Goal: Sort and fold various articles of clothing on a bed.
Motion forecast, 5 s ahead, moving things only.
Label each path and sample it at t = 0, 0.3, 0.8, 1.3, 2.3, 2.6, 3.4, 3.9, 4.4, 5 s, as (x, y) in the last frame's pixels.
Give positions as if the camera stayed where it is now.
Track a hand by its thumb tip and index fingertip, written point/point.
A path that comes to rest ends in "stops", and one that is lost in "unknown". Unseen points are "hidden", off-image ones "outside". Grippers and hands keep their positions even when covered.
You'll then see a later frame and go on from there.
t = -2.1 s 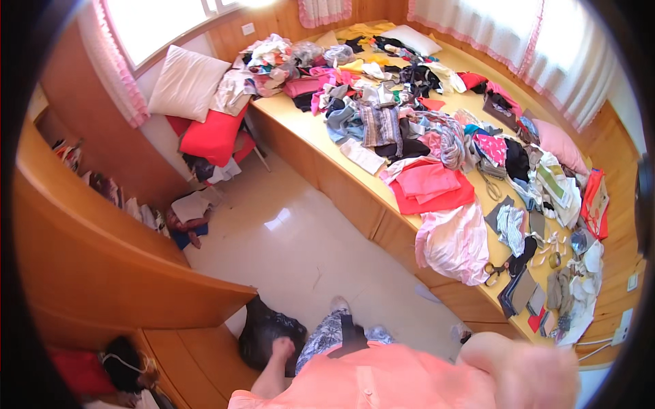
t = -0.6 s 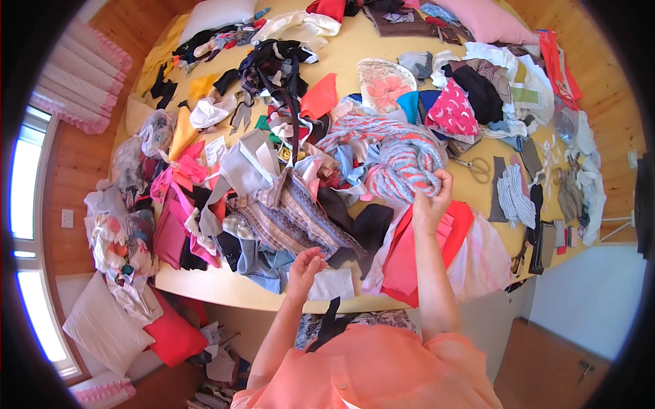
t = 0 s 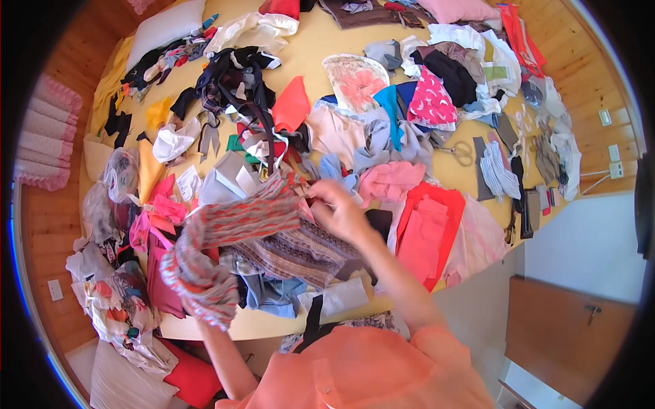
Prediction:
coral and gray striped knit scarf: (213, 251) (155, 254) (198, 208) stops
gray fabric scrap: (372, 160) (366, 162) (318, 227) (320, 236) (304, 256) (304, 256) (312, 253) (266, 371) (255, 354) (238, 341)
peach fabric piece: (336, 133) (336, 133) (336, 133) (331, 130) (275, 276) (249, 320) (214, 324) (207, 354) (265, 302) (241, 284)
light blue fabric piece: (334, 172) (334, 172) (334, 172) (334, 172) (334, 172) (334, 172) (334, 172) (334, 172) (334, 172) (412, 208)
left hand: (182, 279)/(201, 253) (127, 271)/(144, 247) (307, 263)/(300, 229) (314, 266)/(314, 250) (239, 280)/(249, 263) (221, 324)/(216, 311) (183, 352)/(186, 326) (206, 395)/(203, 350) (233, 352)/(227, 340) (213, 343)/(217, 322)
right hand: (315, 208)/(313, 194) (364, 165)/(371, 155) (318, 261)/(321, 252) (348, 144)/(352, 131) (315, 278)/(316, 263) (296, 320)/(296, 309) (319, 251)/(315, 238) (269, 328)/(270, 314) (326, 218)/(340, 211) (478, 200)/(481, 184)

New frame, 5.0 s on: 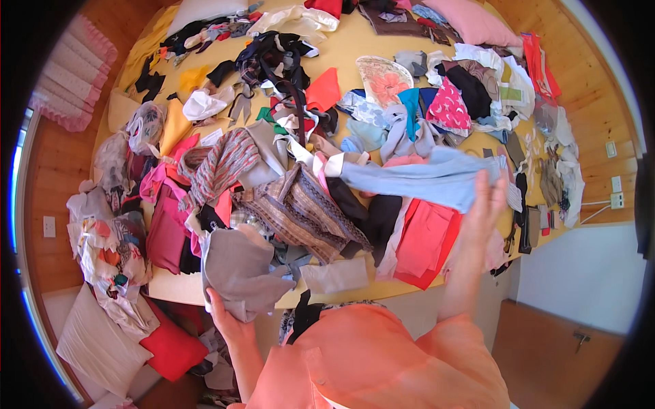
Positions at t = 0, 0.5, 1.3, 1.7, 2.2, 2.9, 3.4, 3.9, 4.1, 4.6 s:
gray fabric scrap: (244, 273) (231, 300) (226, 315) (229, 297) (219, 261) hidden hidden hidden hidden hidden
peach fabric piece: (251, 234) (248, 245) (252, 274) (261, 272) (203, 268) (276, 250) (271, 255) (265, 261) hidden hidden
light blue fabric piece: (425, 178) (538, 124) (305, 231) (317, 232) (329, 243) (298, 271) (282, 266) (292, 273) (294, 299) (277, 298)
pale pinkish-beige fabric scrap: (325, 146) (325, 146) (325, 146) (325, 146) (325, 146) (316, 144) (369, 136) (329, 184) (270, 271) (275, 293)
left hand: (207, 291)/(216, 273) (210, 301)/(217, 282) (203, 321)/(209, 306) (214, 304)/(220, 292) (204, 287)/(205, 274) (281, 288)/(284, 270) (273, 282)/(279, 265) (278, 276)/(294, 266) (289, 275)/(308, 266) (264, 299)/(281, 282)

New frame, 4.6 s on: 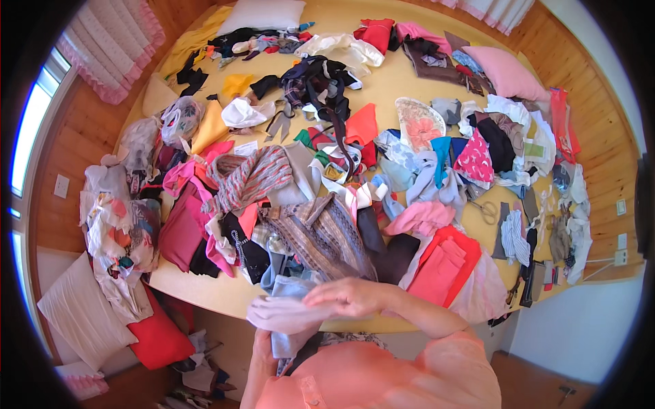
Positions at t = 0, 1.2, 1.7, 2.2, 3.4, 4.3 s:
light blue fabric piece: (289, 317) (278, 290) (288, 299) (300, 265) (221, 281) (239, 277)
pale pinkish-beige fabric scrap: (289, 312) (282, 300) (290, 308) (273, 298) (219, 292) (213, 287)
red fabric scrap: hidden (424, 178) (414, 225) (282, 289) (211, 281) (217, 290)
red fabric scrap: hidden hidden hidden hidden (298, 294) (225, 300)
left hand: (275, 315)/(294, 302) (254, 320)/(261, 296) (271, 318)/(278, 299) (286, 310)/(292, 281) (200, 281)/(219, 268) (222, 287)/(242, 277)
right hand: (333, 311)/(308, 305) (443, 176)/(434, 163) (430, 212)/(431, 214) (296, 309)/(296, 306) (340, 284)/(339, 278) (252, 281)/(258, 275)

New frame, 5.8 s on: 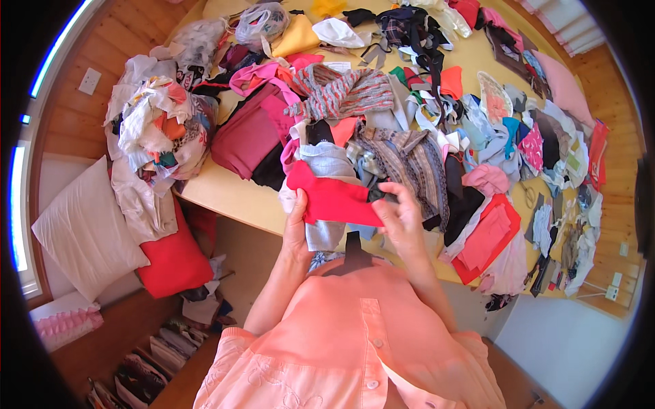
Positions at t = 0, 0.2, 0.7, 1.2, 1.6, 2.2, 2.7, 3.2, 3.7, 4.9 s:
light blue fabric piece: (326, 189) (331, 193) (318, 199) (281, 207) (306, 215) (311, 244) (307, 246) (321, 236) (342, 233) (357, 230)
pale pinkish-beige fabric scrap: (291, 197) (299, 197) (316, 196) (288, 199) (308, 213) (306, 229) (308, 235) (326, 226) (343, 223) (359, 221)
red fabric scrap: (322, 194) (326, 199) (375, 193) (400, 195) (404, 195) (404, 195) (397, 194) (427, 232) (563, 274) (555, 280)
red fabric scrap: (345, 206) (338, 209) (383, 196) (404, 197) (407, 197) (407, 197) (398, 196) (429, 233) (562, 275) (554, 280)
left hand: (296, 190)/(315, 182) (296, 193)/(327, 186) (295, 192)/(320, 184) (254, 205)/(276, 191) (279, 211)/(301, 201) (315, 247)/(308, 218) (304, 249)/(300, 225) (313, 235)/(309, 213) (334, 235)/(330, 216) (349, 227)/(344, 213)
right hand: (386, 199)/(392, 192) (360, 207)/(362, 198) (415, 193)/(416, 194) (428, 204)/(428, 202) (392, 207)/(396, 199) (329, 228)/(341, 223) (399, 205)/(412, 185) (434, 242)/(431, 238) (552, 277)/(555, 277) (560, 248)/(551, 244)

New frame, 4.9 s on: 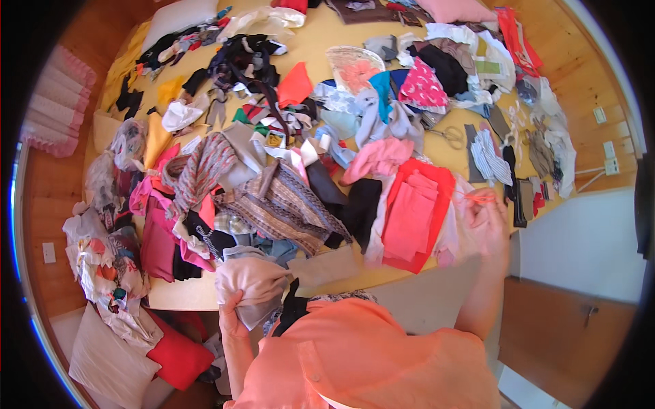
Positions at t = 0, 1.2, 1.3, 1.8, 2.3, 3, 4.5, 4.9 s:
light blue fabric piece: (253, 288) hidden hidden hidden (253, 288) (118, 278) (97, 276) (97, 276)
pale pinkish-beige fabric scrap: (251, 280) hidden hidden hidden (238, 286) (87, 284) (84, 274) (84, 274)
orange corded earplugs: (479, 197) (429, 223) (429, 222) (427, 219) hidden hidden (175, 301) (163, 285)
right hand: (494, 193)/(478, 195) (428, 219)/(426, 219) (427, 219)/(426, 218) (419, 220)/(424, 212) (433, 209)/(435, 207) (321, 224)/(321, 223) (179, 307)/(180, 304) (250, 285)/(236, 292)

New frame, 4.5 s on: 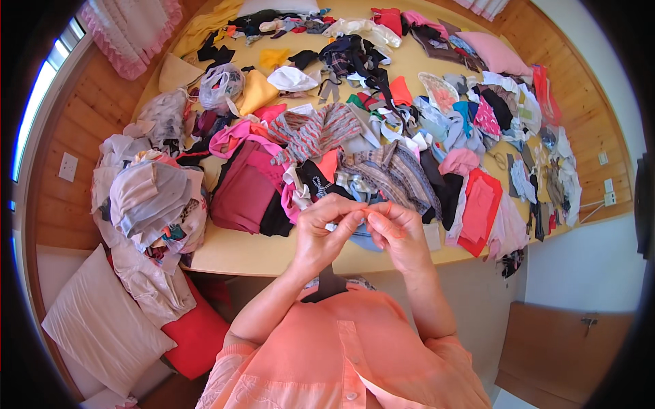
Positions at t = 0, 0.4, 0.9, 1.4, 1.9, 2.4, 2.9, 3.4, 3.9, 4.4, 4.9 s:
orange corded earplugs: (365, 212) (353, 194) (343, 205) (338, 232) (342, 232) (360, 204) (358, 208) (312, 234) (293, 235) (301, 232) (301, 232)
left hand: (357, 213)/(361, 206) (254, 194)/(260, 193) (206, 204)/(204, 206) (159, 239)/(159, 235) (167, 234)/(171, 224) (338, 219)/(347, 210) (340, 225)/(348, 215) (304, 244)/(308, 233) (294, 246)/(297, 219) (277, 191)/(272, 172) (314, 169)/(312, 167)
right hand: (375, 216)/(368, 218) (452, 198)/(435, 205) (473, 202)/(457, 196) (470, 197)/(453, 194) (436, 188)/(418, 185) (368, 208)/(359, 223) (364, 211)/(357, 230) (316, 235)/(318, 241) (289, 232)/(285, 230) (354, 175)/(357, 168) (374, 140)/(375, 135)

